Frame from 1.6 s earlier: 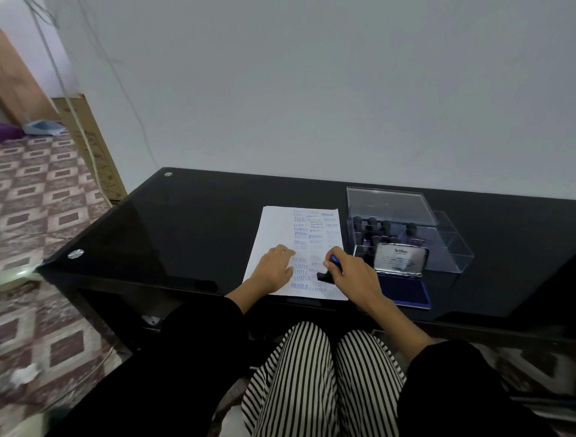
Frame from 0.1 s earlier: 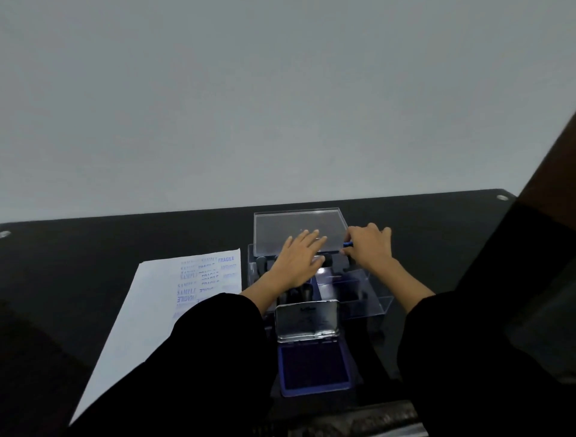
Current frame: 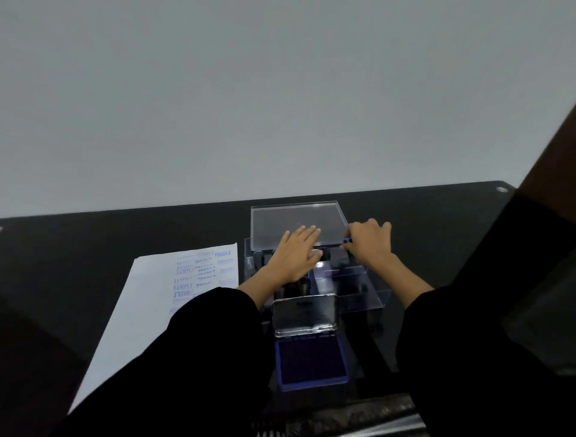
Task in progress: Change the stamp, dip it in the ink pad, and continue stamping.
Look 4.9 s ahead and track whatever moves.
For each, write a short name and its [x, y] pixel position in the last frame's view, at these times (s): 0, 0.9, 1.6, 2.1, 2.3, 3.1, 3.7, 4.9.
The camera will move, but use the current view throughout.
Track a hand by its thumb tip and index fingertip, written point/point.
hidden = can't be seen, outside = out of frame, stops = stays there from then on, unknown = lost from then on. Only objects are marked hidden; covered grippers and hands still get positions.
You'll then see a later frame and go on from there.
black rubber stamp with blue top: [348, 244] hidden hidden hidden hidden [349, 256] stops
black rubber stamp with blue top: [326, 259] [326, 259] [321, 251] [322, 243] [309, 275] [301, 349] hidden hidden
left hand: [321, 249]/[319, 227] [320, 249]/[317, 228] [304, 250]/[304, 228] [280, 266]/[283, 248] [276, 288]/[280, 270] [247, 368]/[254, 334] [269, 365]/[271, 332] [269, 364]/[272, 332]
right hand: [340, 240]/[350, 232] [330, 235]/[335, 231] [319, 253]/[320, 247] [309, 240]/[315, 230] [296, 273]/[301, 261] [289, 350]/[296, 333] [291, 344]/[299, 346] [301, 350]/[303, 359]

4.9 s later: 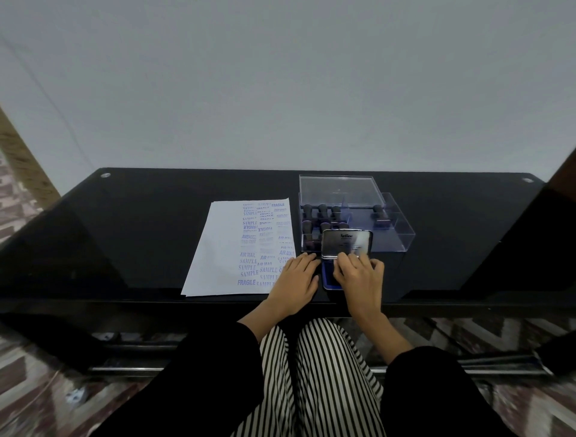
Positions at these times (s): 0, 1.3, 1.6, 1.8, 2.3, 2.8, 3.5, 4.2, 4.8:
black rubber stamp with blue top: hidden [338, 258] [338, 259] [336, 256] [336, 256] [304, 227] [259, 186] [233, 192] [231, 197]
left hand: [317, 273]/[319, 256] [316, 274]/[318, 256] [317, 274]/[319, 256] [316, 273]/[318, 256] [318, 273]/[318, 257] [315, 268]/[318, 256] [231, 195]/[232, 186] [225, 210]/[221, 197] [225, 210]/[221, 197]
right hand: [343, 260]/[343, 269] [337, 261]/[340, 263] [337, 266]/[340, 268] [340, 248]/[342, 256] [338, 251]/[340, 256] [339, 274]/[342, 272] [260, 171]/[268, 178] [229, 180]/[237, 184] [227, 185]/[235, 188]

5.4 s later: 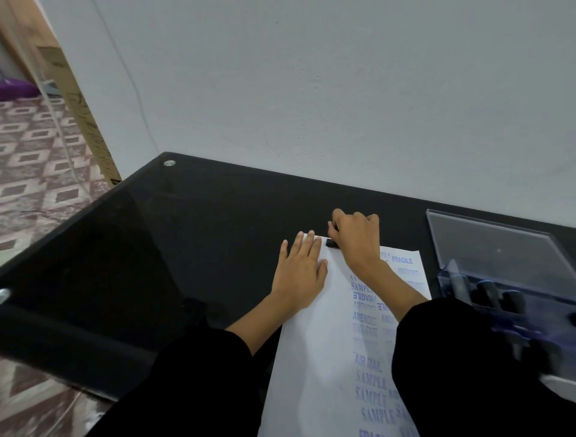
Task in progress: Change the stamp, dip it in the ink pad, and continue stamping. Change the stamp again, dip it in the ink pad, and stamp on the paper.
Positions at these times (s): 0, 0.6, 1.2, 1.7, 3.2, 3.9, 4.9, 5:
black rubber stamp with blue top: [334, 238] [332, 239] [330, 241] [333, 239] [331, 240] [343, 232] outside outside
left hand: [323, 255]/[317, 231] [324, 255]/[319, 230] [325, 256]/[319, 231] [324, 256]/[318, 231] [325, 256]/[318, 231] [326, 257]/[318, 232] [491, 326]/[474, 311] [510, 309]/[493, 295]
right hand: [331, 215]/[337, 221] [332, 222]/[335, 224] [327, 232]/[332, 228] [333, 218]/[337, 225] [331, 221]/[335, 226] [338, 216]/[345, 219] [554, 278]/outside outside

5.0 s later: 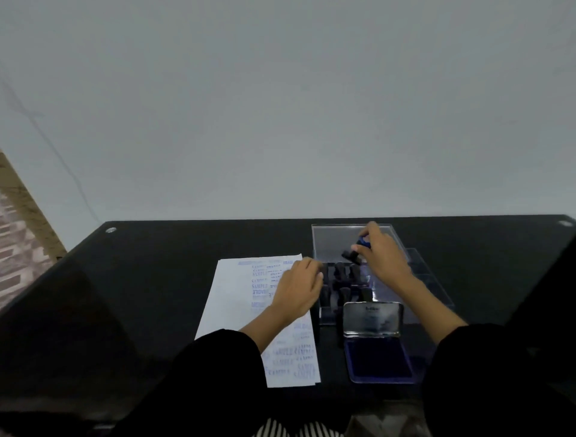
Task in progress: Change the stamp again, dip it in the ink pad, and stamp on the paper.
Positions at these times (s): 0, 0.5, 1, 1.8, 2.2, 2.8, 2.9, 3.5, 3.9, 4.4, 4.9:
black rubber stamp with blue top: [357, 250] [389, 248] [385, 275] stops
black rubber stamp with light blue top: [355, 272] [355, 272] [355, 272] [355, 272] [355, 272] [350, 272] [350, 272] [358, 256] [366, 281] [382, 330] [374, 339]
left hand: [322, 270]/[321, 266] [372, 257]/[365, 240] [375, 271]/[364, 247] [371, 267]/[364, 248] [336, 257]/[336, 242] [331, 262]/[329, 245] [331, 262]/[328, 245] [329, 274]/[328, 255] [322, 305]/[323, 279] [330, 355]/[331, 330] [333, 358]/[332, 331]
right hand: [352, 244]/[363, 240] [386, 241]/[385, 231] [377, 265]/[378, 259] [378, 268]/[381, 261] [363, 243]/[359, 237] [351, 261]/[350, 255] [351, 262]/[350, 256] [352, 252]/[352, 241] [360, 279]/[361, 270] [373, 331]/[376, 316] [369, 338]/[371, 334]

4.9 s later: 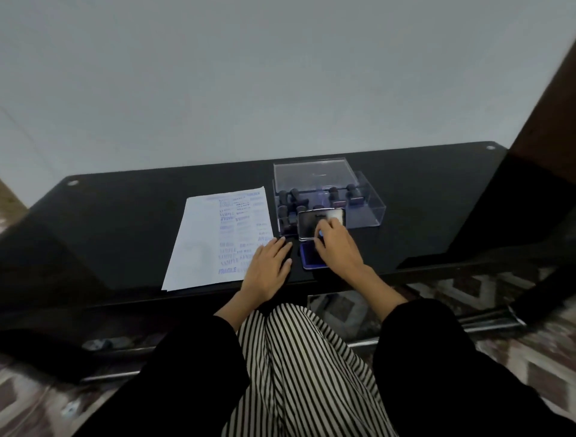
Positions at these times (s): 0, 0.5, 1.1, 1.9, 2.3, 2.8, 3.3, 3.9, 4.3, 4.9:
black rubber stamp with light blue top: [321, 238] [319, 242] [320, 237] [320, 238] [320, 249] [319, 236] [322, 244] [322, 245] [318, 238] [293, 223]
left hand: [290, 256]/[289, 238] [289, 257]/[289, 239] [289, 258]/[289, 240] [289, 258]/[289, 240] [288, 259]/[289, 239] [288, 259]/[289, 239] [288, 259]/[289, 239] [288, 259]/[289, 241] [288, 259]/[290, 240] [264, 227]/[271, 223]
right hand: [316, 235]/[318, 233] [315, 237]/[320, 244] [318, 230]/[323, 235] [319, 238]/[322, 240] [318, 242]/[322, 249] [316, 231]/[321, 236] [319, 244]/[323, 247] [321, 245]/[324, 249] [316, 235]/[322, 239] [294, 214]/[300, 222]

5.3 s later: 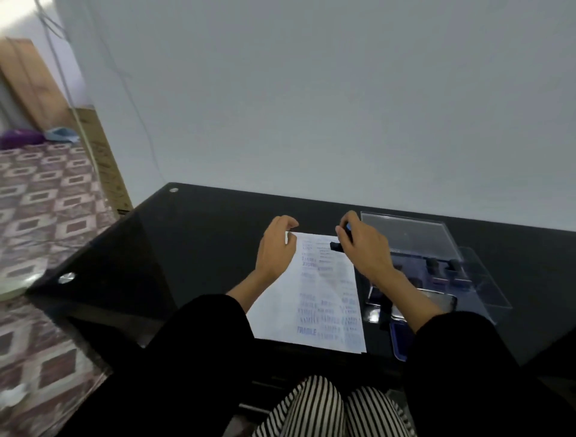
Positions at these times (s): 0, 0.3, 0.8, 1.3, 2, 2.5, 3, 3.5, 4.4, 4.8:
black rubber stamp with light blue top: [343, 241] [314, 230] [295, 231] [295, 232] [292, 235] stops
left hand: [293, 232]/[297, 224] [277, 230]/[280, 219] [279, 243]/[277, 229] stops
right hand: [340, 225]/[345, 229] [310, 217]/[316, 223] [288, 218]/[294, 222] [289, 219]/[295, 224] [286, 223]/[292, 226] [289, 223]/[292, 228] stops

